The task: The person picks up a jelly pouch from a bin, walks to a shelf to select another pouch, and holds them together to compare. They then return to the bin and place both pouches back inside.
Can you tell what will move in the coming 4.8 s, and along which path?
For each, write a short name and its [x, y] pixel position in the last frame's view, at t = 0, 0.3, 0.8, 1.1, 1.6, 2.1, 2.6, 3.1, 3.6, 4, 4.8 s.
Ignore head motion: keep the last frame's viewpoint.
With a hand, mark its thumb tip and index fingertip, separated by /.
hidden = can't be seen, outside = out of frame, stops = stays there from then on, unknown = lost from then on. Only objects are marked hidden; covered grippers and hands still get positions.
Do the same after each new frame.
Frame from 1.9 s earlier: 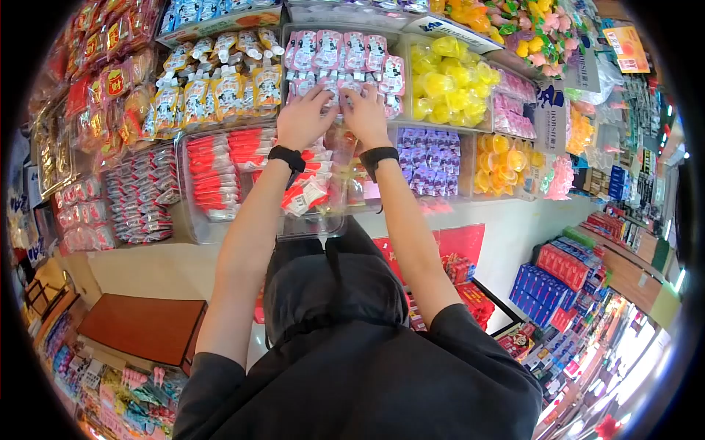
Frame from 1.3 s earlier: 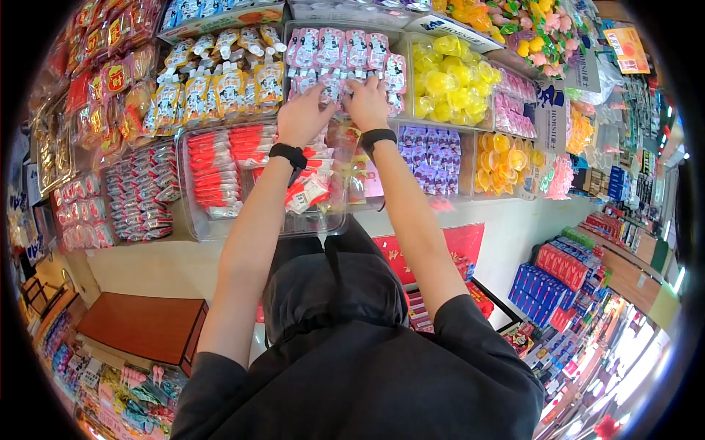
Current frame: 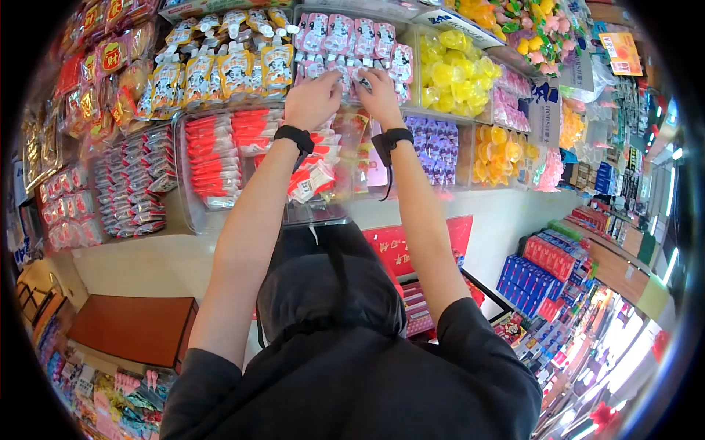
left hand: [341, 87]/[341, 74] [339, 87]/[335, 73] [345, 95]/[337, 85] [343, 108]/[338, 88] [352, 230]/[346, 219] [447, 298]/[446, 287] [482, 331]/[482, 322] [510, 327]/[511, 320] [525, 305]/[525, 298] [527, 308]/[527, 306] [531, 320]/[534, 318]
right hand: [360, 86]/[361, 70] [381, 118]/[382, 106] [388, 232]/[386, 223] [419, 247]/[418, 238] [427, 267]/[425, 257] [448, 302]/[448, 293] [461, 327]/[463, 321] [487, 321]/[487, 316] [513, 306]/[513, 300] [522, 312]/[524, 308] [526, 321]/[531, 318]

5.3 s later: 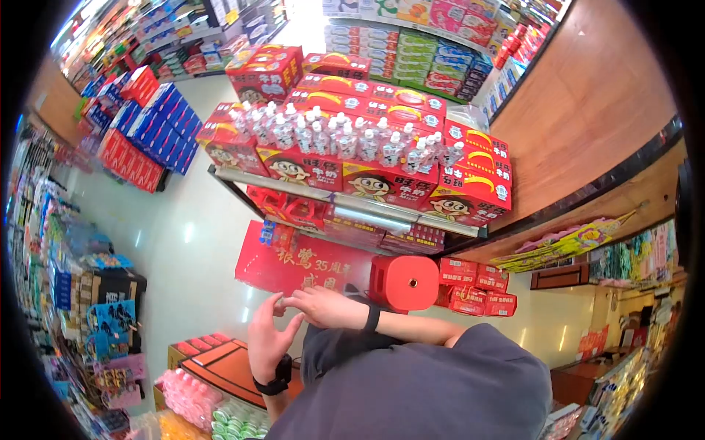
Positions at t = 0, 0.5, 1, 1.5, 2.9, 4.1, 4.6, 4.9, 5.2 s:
pink spouted jelly pouch: hidden hidden hidden hidden [418, 145] [406, 152] stops
pink spouted jelly pouch: hidden hidden hidden hidden [400, 132] [405, 165] [400, 172] [397, 170] [394, 172]
left hand: [302, 318]/[280, 295] [310, 272]/[297, 235] [275, 236]/[269, 194] [276, 213]/[278, 171] [396, 138]/[401, 125] [408, 151]/[413, 135] [403, 191]/[401, 160] [401, 184]/[401, 167] [398, 183]/[398, 169]
right hand: [304, 314]/[285, 303] [300, 266]/[292, 249] [267, 227]/[267, 213] [269, 212]/[272, 197] [423, 153]/[426, 138] [405, 171]/[413, 160] [405, 167]/[413, 161] [411, 162]/[414, 152] [417, 166]/[420, 153]

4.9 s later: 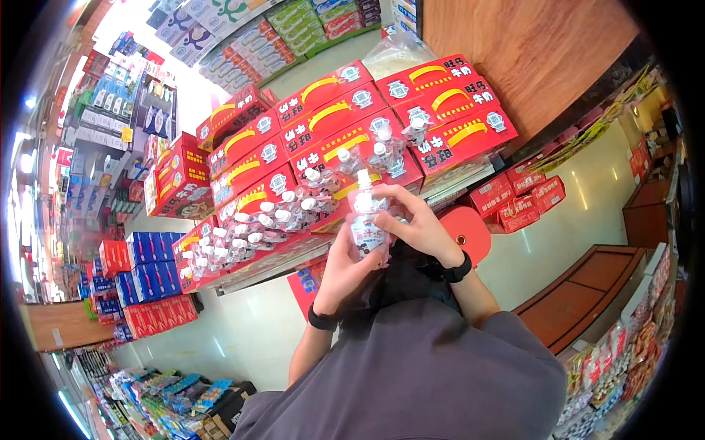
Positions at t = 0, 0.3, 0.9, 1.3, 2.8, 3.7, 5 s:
pink spouted jelly pouch: [367, 200] [367, 199] [382, 202] [397, 217] [370, 334] [365, 391] [555, 393]
pink spouted jelly pouch: [368, 234] [367, 235] [372, 236] [355, 227] [329, 345] [338, 389] [543, 385]
left hand: [384, 246]/[369, 216] [380, 249]/[368, 222] [384, 253]/[372, 226] [368, 244]/[355, 221] [329, 355]/[329, 334] [344, 403]/[342, 378] [540, 402]/[554, 369]
right hand: [376, 219]/[371, 195] [387, 216]/[379, 186] [388, 223]/[380, 200] [402, 223]/[397, 204] [362, 355]/[371, 313] [355, 408]/[366, 377] [533, 419]/[551, 387]

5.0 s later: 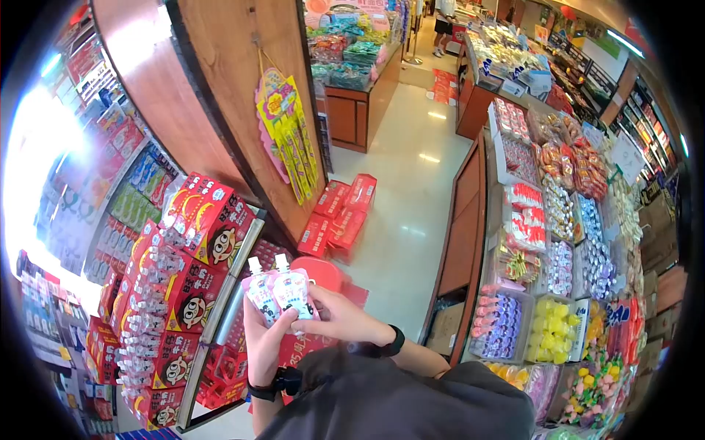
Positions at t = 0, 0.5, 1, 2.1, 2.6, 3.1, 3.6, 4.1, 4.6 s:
pink spouted jelly pouch: [291, 293] [396, 271] [479, 258] [485, 170] [501, 167] [534, 168] [559, 190] [565, 201] [564, 197]
pink spouted jelly pouch: [263, 295] [370, 265] [463, 240] [466, 148] [486, 145] [525, 149] [550, 173] [558, 184] [557, 183]
left hand: [294, 311]/[269, 279] [394, 285]/[376, 254] [471, 256]/[464, 232] [470, 161]/[470, 146] [490, 154]/[489, 142] [527, 157]/[527, 148] [550, 182]/[551, 175] [559, 186]/[560, 186] [558, 182]/[559, 184]
right hand: [297, 327]/[285, 292] [396, 308]/[390, 274] [465, 286]/[477, 253] [471, 176]/[485, 166] [492, 172]/[502, 164] [528, 172]/[535, 168] [552, 191]/[560, 191] [560, 196]/[564, 202] [560, 190]/[564, 197]

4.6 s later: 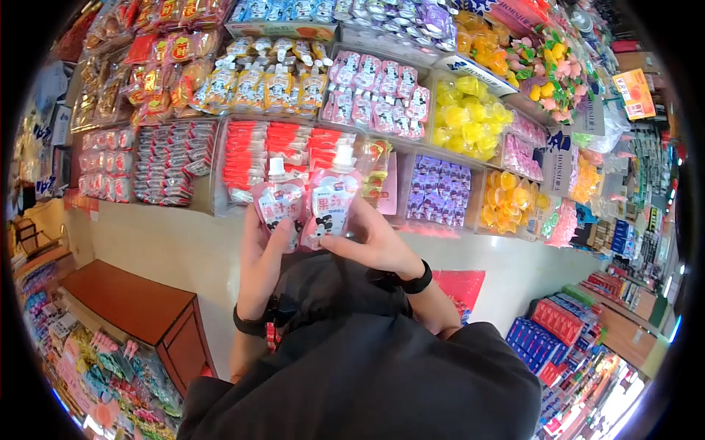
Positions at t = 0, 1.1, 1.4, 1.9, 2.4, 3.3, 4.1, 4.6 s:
pink spouted jelly pouch: [331, 206] [353, 107] [350, 106] [337, 107] stops
pink spouted jelly pouch: [280, 211] [306, 183] [307, 180] [305, 179] [296, 179] [370, 120] [364, 108] [363, 111]
left hand: [284, 219]/[272, 189] [310, 188]/[300, 176] [311, 188]/[300, 177] [311, 187]/[299, 176] [306, 185]/[292, 177] [375, 150]/[369, 133] [316, 184]/[311, 179] [313, 185]/[309, 184]
right hand: [325, 241]/[322, 191] [344, 109]/[361, 99] [344, 112]/[353, 98] [327, 116]/[326, 108] [325, 184]/[331, 157] [376, 128]/[384, 113] [360, 116]/[366, 106] [377, 119]/[384, 117]

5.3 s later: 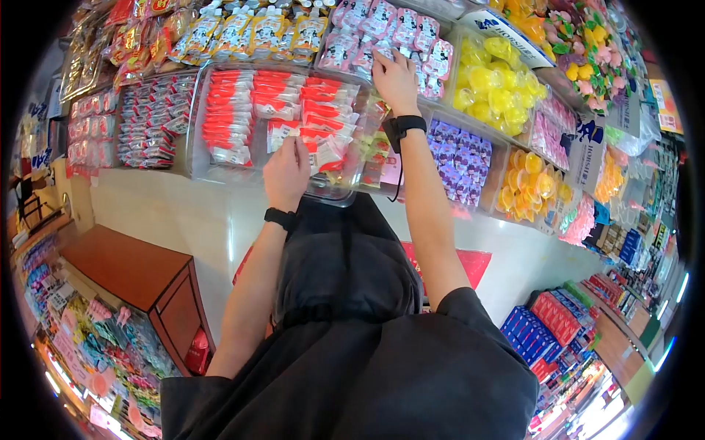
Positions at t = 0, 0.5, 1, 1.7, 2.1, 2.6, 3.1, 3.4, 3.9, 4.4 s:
right hand: [376, 63]/[375, 52] [352, 66]/[360, 56] [357, 64]/[358, 64] [361, 69]/[363, 65] [374, 58]/[376, 49] [370, 58]/[383, 39] [377, 55]/[393, 41] [382, 47]/[391, 39] [383, 55]/[381, 47] [369, 168]/[375, 153]

